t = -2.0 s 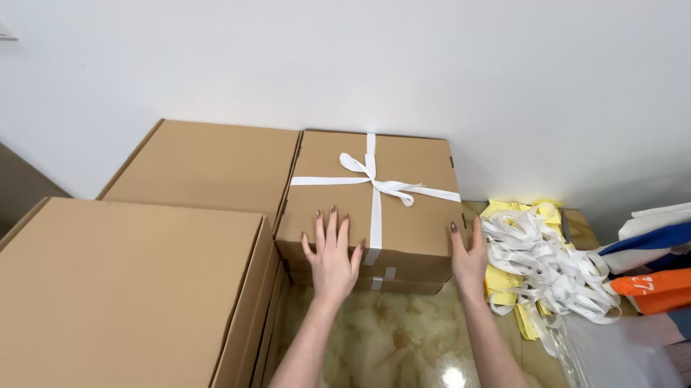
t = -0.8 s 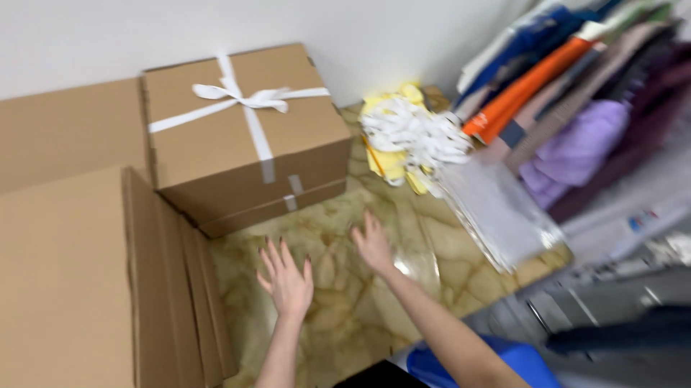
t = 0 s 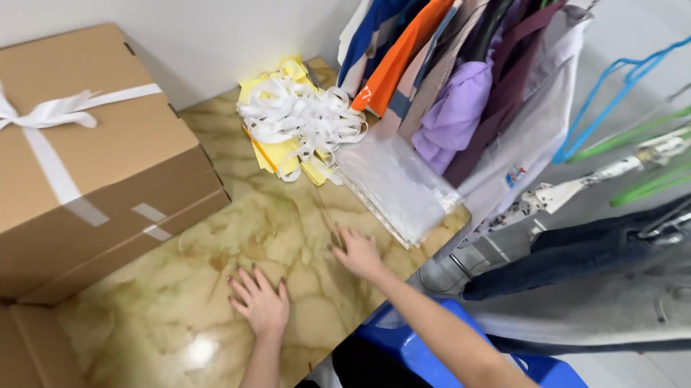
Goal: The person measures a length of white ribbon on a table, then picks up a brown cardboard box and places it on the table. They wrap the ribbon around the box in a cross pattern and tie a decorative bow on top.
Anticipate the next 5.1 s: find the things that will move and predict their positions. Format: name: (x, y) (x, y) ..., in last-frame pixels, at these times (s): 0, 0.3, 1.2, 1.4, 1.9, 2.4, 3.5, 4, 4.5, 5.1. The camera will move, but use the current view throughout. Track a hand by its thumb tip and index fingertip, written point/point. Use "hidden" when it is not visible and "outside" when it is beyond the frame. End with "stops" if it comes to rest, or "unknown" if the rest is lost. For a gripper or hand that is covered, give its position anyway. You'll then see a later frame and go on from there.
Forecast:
long white ribbon: hidden (341, 164) (343, 65) (345, 86) (304, 208) (291, 260) (225, 279) (214, 299) (236, 251) (241, 250)
small yellow paper tag: (314, 171) (314, 171) (314, 171) (314, 171) (314, 171) (314, 171) (314, 171) (314, 171) (302, 203) (298, 207)
left hand: (282, 281)/(254, 267) (292, 247)/(267, 234) (290, 245)/(268, 232) (287, 242)/(264, 234) (273, 247)/(301, 262) (290, 284)/(290, 287) (201, 354)/(205, 364) (106, 379)/outside (252, 284)/(223, 275) (248, 285)/(221, 273)
right hand: (331, 245)/(336, 224) (337, 164)/(345, 147) (341, 47)/(345, 60) (340, 72)/(340, 85) (278, 278)/(279, 289) (260, 344)/(265, 352) (265, 280)/(258, 266) (245, 336)/(234, 327) (313, 202)/(311, 195) (294, 204)/(286, 194)

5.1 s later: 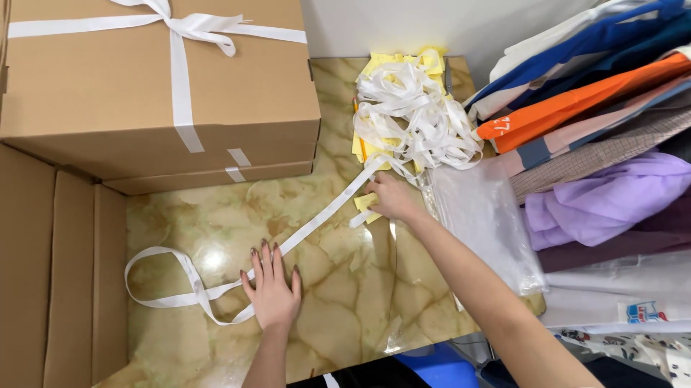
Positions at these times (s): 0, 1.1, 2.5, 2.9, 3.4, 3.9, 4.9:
long white ribbon: (302, 233) (302, 233) (302, 233) (304, 238) (336, 245) (353, 266) (303, 269)
small yellow paper tag: (367, 206) (410, 140) (344, 66) stops
left hand: (293, 270)/(275, 246) (292, 271)/(275, 247) (290, 274)/(274, 250) (272, 284)/(260, 255) (228, 296)/(219, 266) (206, 304)/(194, 275) (192, 287)/(188, 287)
right hand: (370, 208)/(367, 193) (412, 139)/(419, 149) (364, 183)/(362, 185) (384, 173)/(387, 180) (496, 204)/(497, 209) (571, 234)/(571, 243) (356, 282)/(370, 257)

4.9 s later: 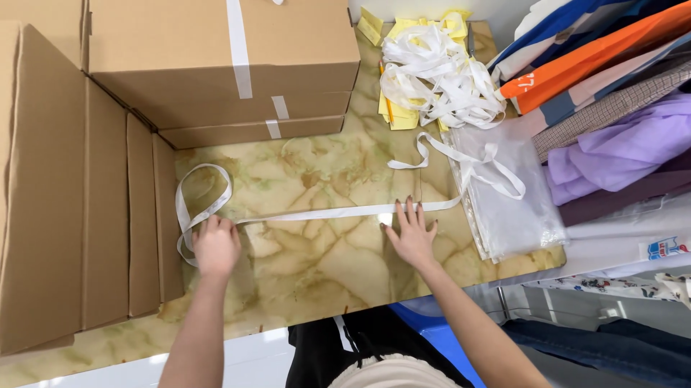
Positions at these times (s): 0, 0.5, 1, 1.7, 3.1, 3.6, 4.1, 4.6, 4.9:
long white ribbon: (335, 213) (334, 214) (337, 213) (347, 212) (335, 258) stops
brown cardboard box: (13, 183) (13, 183) (13, 183) (13, 183) (13, 183) (13, 183) outside outside outside
left hand: (233, 231)/(230, 231) (224, 232)/(222, 235) (294, 243)/(279, 222) (263, 242)/(245, 223) (247, 251)/(233, 233) outside outside outside outside
right hand: (384, 223)/(396, 202) (388, 223)/(400, 201) (387, 222)/(398, 199) (435, 207)/(448, 192) (336, 197)/(343, 168) (95, 322)/(123, 243) outside outside outside/(76, 348)

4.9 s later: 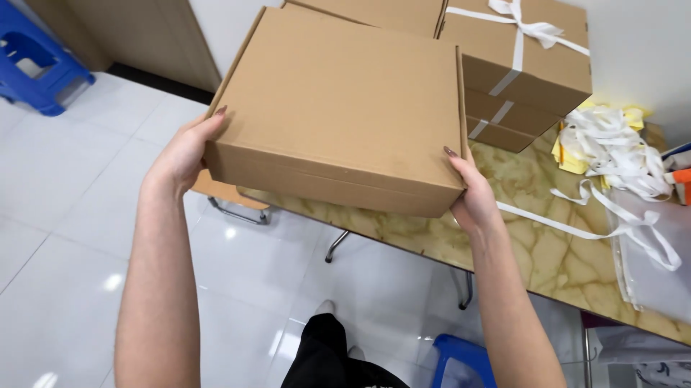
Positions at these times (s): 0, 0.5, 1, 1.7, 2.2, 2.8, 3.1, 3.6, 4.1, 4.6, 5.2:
long white ribbon: (534, 218) (534, 218) (534, 218) (534, 218) (534, 218) (534, 218) (534, 218) (534, 218) (605, 232) (612, 222) (634, 205)
brown cardboard box: (345, 102) (353, 114) (357, 140) (450, 296) (552, 356) (536, 263) (533, 216) (519, 194) (505, 211) stops
left hand: (231, 107)/(224, 106) (219, 146)/(216, 135) (187, 172)/(212, 156) (332, 291)/(336, 258) (491, 348)/(469, 317) (483, 248)/(466, 237) (481, 204)/(462, 200) (474, 190)/(460, 194) (423, 187)/(418, 197) (410, 185)/(406, 190) (397, 187)/(396, 187)
right hand: (450, 155)/(451, 138) (465, 183)/(472, 161) (444, 226)/(456, 192) outside outside (645, 344)/(649, 318) (625, 279)/(631, 261) (602, 247)/(603, 233) (603, 238)/(607, 246) (604, 240)/(603, 243) (662, 218)/(646, 214)

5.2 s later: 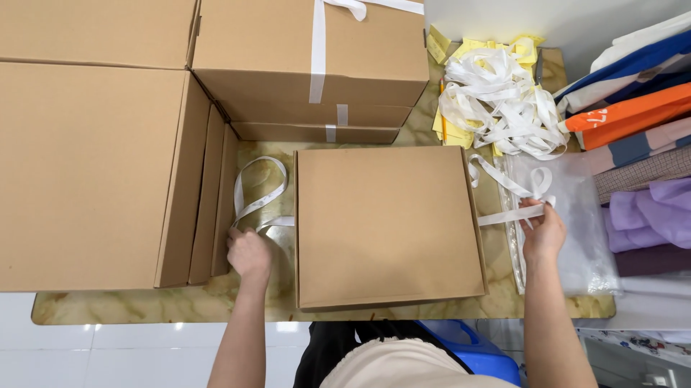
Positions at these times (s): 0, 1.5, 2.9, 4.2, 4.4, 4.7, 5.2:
long white ribbon: (502, 217) (571, 179) (392, 228) (392, 209) (392, 207) (397, 206) (375, 216)
left hand: (252, 240)/(251, 239) (363, 140)/(372, 170) (494, 168)/(500, 158) (359, 203)/(351, 186) (357, 201)/(351, 190) (358, 208)/(352, 208) (335, 228)/(332, 236)
right hand: (546, 204)/(531, 200) (673, 49)/(627, 79) (397, 222)/(393, 183) (461, 204)/(452, 210) (464, 203)/(454, 208) (468, 189)/(462, 191) (457, 153)/(456, 161)

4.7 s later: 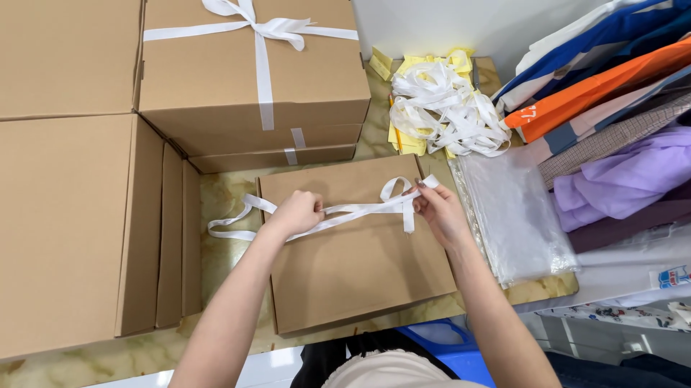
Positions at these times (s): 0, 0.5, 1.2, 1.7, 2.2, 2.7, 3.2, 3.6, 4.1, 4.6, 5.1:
long white ribbon: (356, 210) (336, 222) (333, 232) (335, 239) (334, 242) (342, 240) (344, 243) (350, 249) (353, 261) (357, 250) (359, 238)
left hand: (322, 218)/(317, 219) (299, 239)/(297, 248) (330, 304)/(330, 301) (361, 320)/(366, 320) (363, 323)/(370, 320) (364, 322)/(366, 318) (368, 353)/(368, 339) outside/(383, 367) (335, 341)/(332, 324) (334, 235)/(351, 216) (355, 200)/(367, 196)
right hand: (419, 186)/(415, 188) (404, 154)/(405, 162) (360, 133)/(355, 140) (363, 134)/(358, 136) (372, 119)/(374, 106) (369, 278)/(369, 273) (361, 284)/(362, 288) (379, 284)/(380, 287) (386, 315)/(385, 313) (397, 310)/(392, 311) (397, 308)/(392, 313)

